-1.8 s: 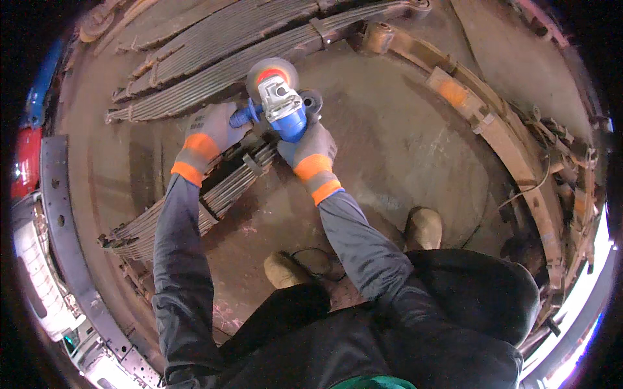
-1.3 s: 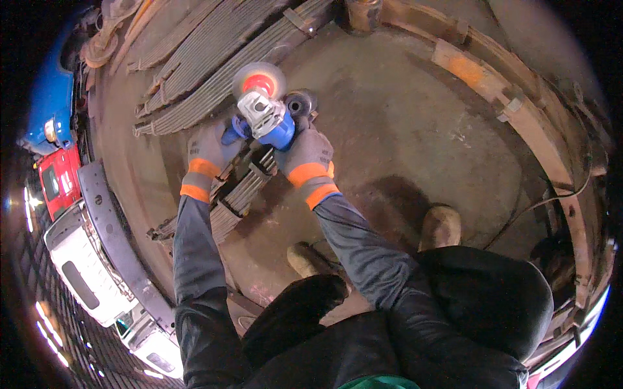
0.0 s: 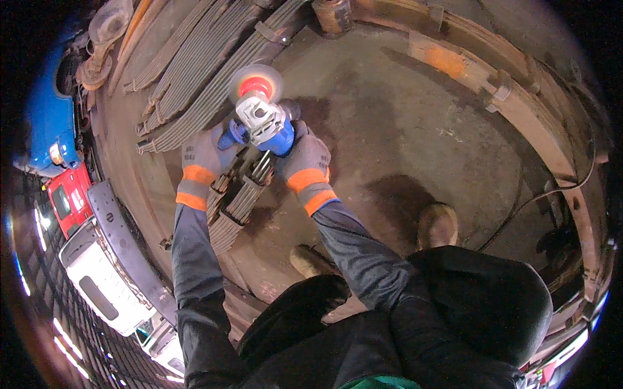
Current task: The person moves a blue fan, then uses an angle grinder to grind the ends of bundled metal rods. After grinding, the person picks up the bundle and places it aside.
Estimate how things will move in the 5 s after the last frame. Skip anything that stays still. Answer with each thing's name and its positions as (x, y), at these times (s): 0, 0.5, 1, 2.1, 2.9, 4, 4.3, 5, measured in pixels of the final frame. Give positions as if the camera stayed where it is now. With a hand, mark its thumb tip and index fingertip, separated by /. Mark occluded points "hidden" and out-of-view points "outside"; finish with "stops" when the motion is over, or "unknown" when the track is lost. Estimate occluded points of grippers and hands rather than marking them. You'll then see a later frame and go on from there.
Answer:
blue and orange angle grinder with red wire brush: (270, 127) (258, 135) (220, 204) (267, 213) (273, 210) (271, 208) stops
left hand: (235, 146)/(227, 128) (216, 153)/(207, 134) (252, 261)/(233, 254) (243, 246)/(231, 229) (259, 248)/(254, 236) (258, 239)/(253, 228) (260, 233)/(251, 222) (259, 241)/(253, 232)
right hand: (276, 151)/(292, 126) (263, 160)/(281, 135) (224, 227)/(227, 200) (271, 230)/(273, 198) (317, 100)/(323, 95) (297, 108)/(292, 82) (304, 109)/(294, 88) (311, 112)/(286, 108)

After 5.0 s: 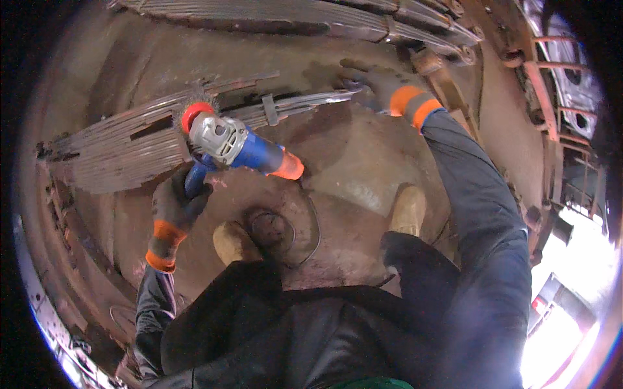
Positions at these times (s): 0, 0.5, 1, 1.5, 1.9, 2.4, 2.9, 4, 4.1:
blue and orange angle grinder with red wire brush: (245, 149) (243, 195) (246, 303) (272, 272) (279, 228) (238, 231) (248, 219) (236, 199) (240, 190)
left hand: (207, 189)/(198, 174) (226, 260)/(205, 249) (258, 363)/(230, 362) (270, 331)/(247, 325) (282, 286)/(267, 276) (247, 294)/(235, 280) (191, 323)/(204, 301) (220, 250)/(206, 243) (229, 247)/(221, 236)
right hand: (359, 96)/(342, 76) (343, 92)/(331, 82) (326, 84)/(309, 71) (340, 88)/(326, 71) (318, 250)/(281, 207) (283, 245)/(271, 209) (284, 257)/(274, 233) (272, 222)/(256, 182) (275, 215)/(260, 176)

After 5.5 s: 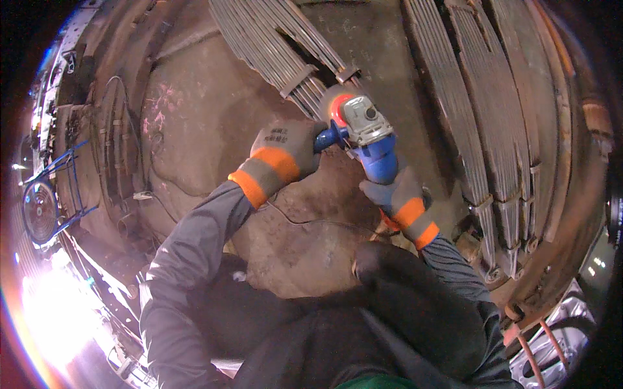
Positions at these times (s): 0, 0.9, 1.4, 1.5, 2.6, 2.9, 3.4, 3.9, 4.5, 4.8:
blue and orange angle grinder with red wire brush: (375, 151) (332, 119) (349, 137) (348, 139) (373, 149) (362, 131) (275, 96) (227, 147) (185, 140) (180, 121)
left hand: (314, 149)/(324, 137) (282, 81)/(288, 76) (308, 99)/(310, 97) (311, 103)/(313, 103) (346, 115)/(343, 116) (301, 111)/(310, 102) (237, 229)/(221, 171) (228, 222)/(222, 182) (190, 182)/(197, 174) (189, 154)/(183, 139)
right hand: (362, 186)/(377, 157) (299, 146)/(312, 138) (315, 162)/(321, 160) (315, 166)/(319, 166) (348, 164)/(360, 164) (343, 149)/(358, 142) (257, 125)/(264, 126) (224, 173)/(232, 170) (180, 153)/(183, 155) (174, 131)/(179, 132)

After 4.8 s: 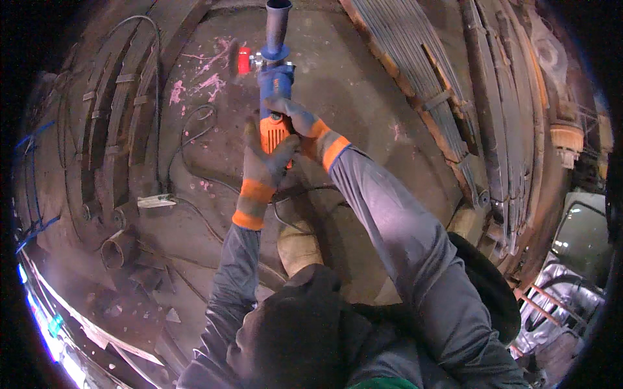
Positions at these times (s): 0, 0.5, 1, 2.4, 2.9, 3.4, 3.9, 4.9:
blue and orange angle grinder with red wire brush: (276, 92) (274, 91) (239, 57) stops
left hand: (291, 140)/(264, 119) (285, 138)/(260, 123) (245, 96)/(222, 69) (388, 173)/(389, 164) (428, 159)/(415, 163) (430, 166)/(419, 169) (449, 201)/(440, 200) (452, 197)/(466, 171)
right hand: (271, 102)/(263, 108) (322, 134)/(325, 123) (385, 169)/(385, 146) (453, 166)/(450, 156) (469, 178)/(462, 173) (477, 184)/(470, 187) (480, 190)/(473, 195) (468, 211)/(466, 209)

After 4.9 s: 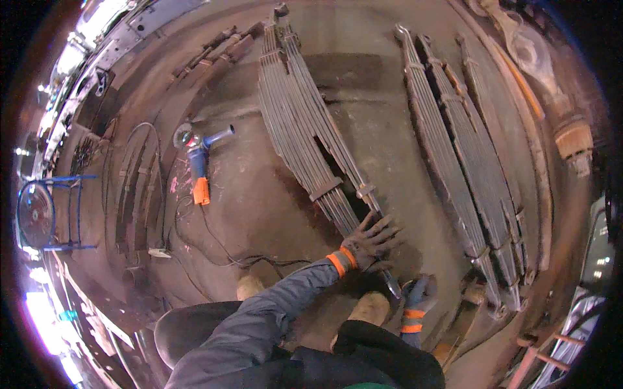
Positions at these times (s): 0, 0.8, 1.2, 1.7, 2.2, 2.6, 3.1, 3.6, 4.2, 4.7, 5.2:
clamped bundle of steel leaf springs: (295, 141) (310, 144) (309, 146) (311, 153) (311, 145) (311, 146) (320, 148) (327, 156) (298, 112) stops
left hand: (390, 263)/(402, 234) (404, 246)/(407, 223) (395, 243)/(397, 228) (344, 201)/(353, 196) (291, 183)/(304, 184) (312, 186)/(323, 187) (358, 224)/(361, 223) (392, 264)/(392, 261) (397, 273)/(393, 274) (187, 191)/(192, 188) outside
right hand: (425, 276)/(425, 274) (410, 272)/(420, 264) (414, 271)/(423, 263) (416, 274)/(424, 265) (420, 276)/(434, 268) (420, 275)/(432, 266) (422, 272)/(433, 264) (425, 270)/(435, 263) (420, 279)/(433, 268) outside unknown

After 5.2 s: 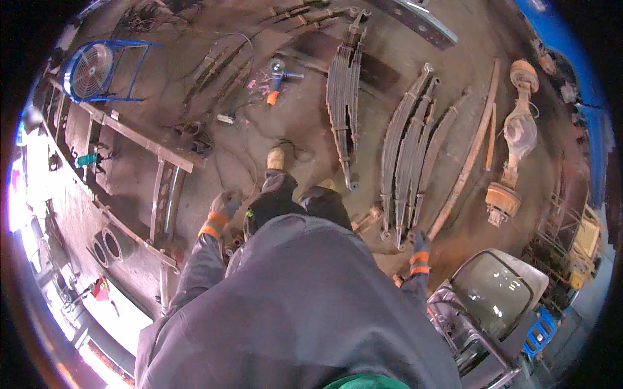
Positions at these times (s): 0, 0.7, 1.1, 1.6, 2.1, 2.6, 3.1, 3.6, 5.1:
clamped bundle of steel leaf springs: (337, 92) (337, 92) (337, 92) (337, 92) (337, 92) (337, 92) (352, 93) stops
left hand: (239, 193)/(238, 196) (244, 182)/(245, 191) (261, 96)/(263, 110) (311, 58)/(316, 66) (340, 89)/(343, 97) (330, 91)/(329, 95) (334, 88)/(333, 93) (334, 89)/(331, 87) (336, 89)/(335, 92)
right hand: (418, 229)/(415, 227) (396, 230)/(394, 230) (378, 259)/(373, 261) (423, 100)/(424, 104) (359, 51)/(362, 53) (331, 77)/(333, 77) (335, 80)/(335, 81) stops

